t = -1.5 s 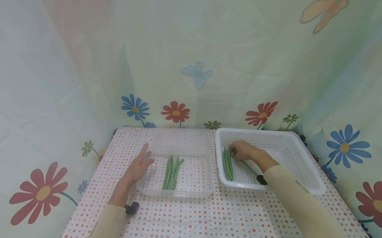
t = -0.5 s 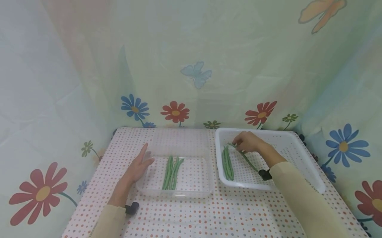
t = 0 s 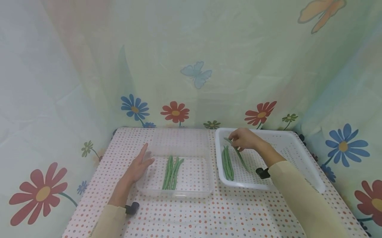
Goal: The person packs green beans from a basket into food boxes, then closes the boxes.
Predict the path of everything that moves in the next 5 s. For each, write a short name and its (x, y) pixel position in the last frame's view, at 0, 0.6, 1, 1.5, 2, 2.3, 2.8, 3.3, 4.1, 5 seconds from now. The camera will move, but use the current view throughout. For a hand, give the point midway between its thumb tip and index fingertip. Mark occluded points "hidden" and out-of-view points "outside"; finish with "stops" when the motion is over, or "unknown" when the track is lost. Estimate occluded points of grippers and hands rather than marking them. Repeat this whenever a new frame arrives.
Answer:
green bean: (239, 154) (229, 149) (221, 145) (212, 144) (198, 151) (193, 159) (185, 168) (181, 172) (180, 175) (180, 176)
right hand: (237, 143) (232, 136) (224, 133) (216, 130) (200, 135) (196, 143) (189, 151) (185, 156) (187, 160) (186, 165)

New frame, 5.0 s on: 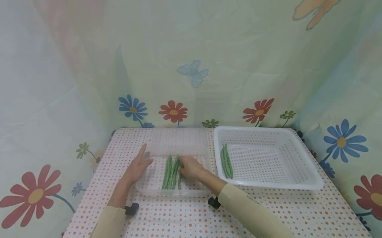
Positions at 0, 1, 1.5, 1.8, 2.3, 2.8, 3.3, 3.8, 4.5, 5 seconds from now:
right hand: (186, 165) (182, 160) (188, 148) (195, 142) (206, 132) (220, 127) (230, 134) (231, 146) (232, 152) (232, 151)

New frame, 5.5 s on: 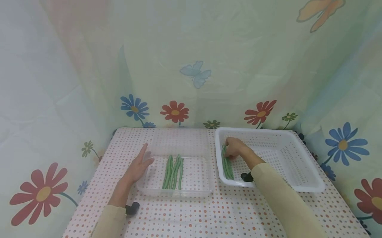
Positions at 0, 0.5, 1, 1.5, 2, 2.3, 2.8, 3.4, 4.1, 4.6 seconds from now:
green bean: (230, 163) (229, 161) (231, 158) (229, 153) (228, 148) (221, 147) (204, 152) (191, 160) (183, 167) (181, 171)
right hand: (233, 151) (233, 150) (234, 147) (233, 142) (228, 135) (221, 134) (206, 139) (195, 149) (188, 157) (186, 161)

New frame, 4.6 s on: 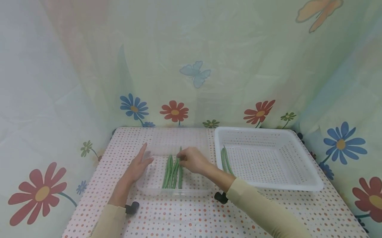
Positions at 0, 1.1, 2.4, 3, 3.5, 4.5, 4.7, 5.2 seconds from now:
right hand: (186, 161) (185, 169) (188, 149) (201, 143) (212, 140) (233, 150) (234, 157) (235, 161)

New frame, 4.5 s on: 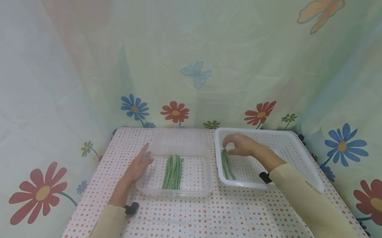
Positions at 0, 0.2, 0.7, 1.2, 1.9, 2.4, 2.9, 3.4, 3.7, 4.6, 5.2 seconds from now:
green bean: (227, 165) (227, 165) (229, 166) (231, 165) (230, 164) (231, 159) (227, 153) (215, 154) (206, 158) (187, 173) (183, 177)
right hand: (233, 151) (234, 158) (236, 162) (237, 164) (236, 162) (237, 155) (233, 150) (221, 152) (213, 155) (193, 170) (191, 175)

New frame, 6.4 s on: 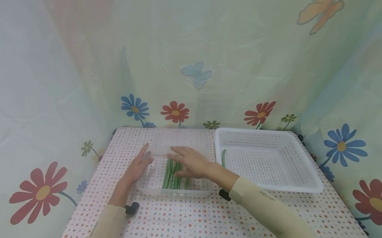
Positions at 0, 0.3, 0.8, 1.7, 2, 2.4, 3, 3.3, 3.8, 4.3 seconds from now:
right hand: (180, 166) (180, 158) (191, 148) (218, 138) (225, 138) (231, 151) (234, 162) (237, 164) (239, 163) (238, 161)

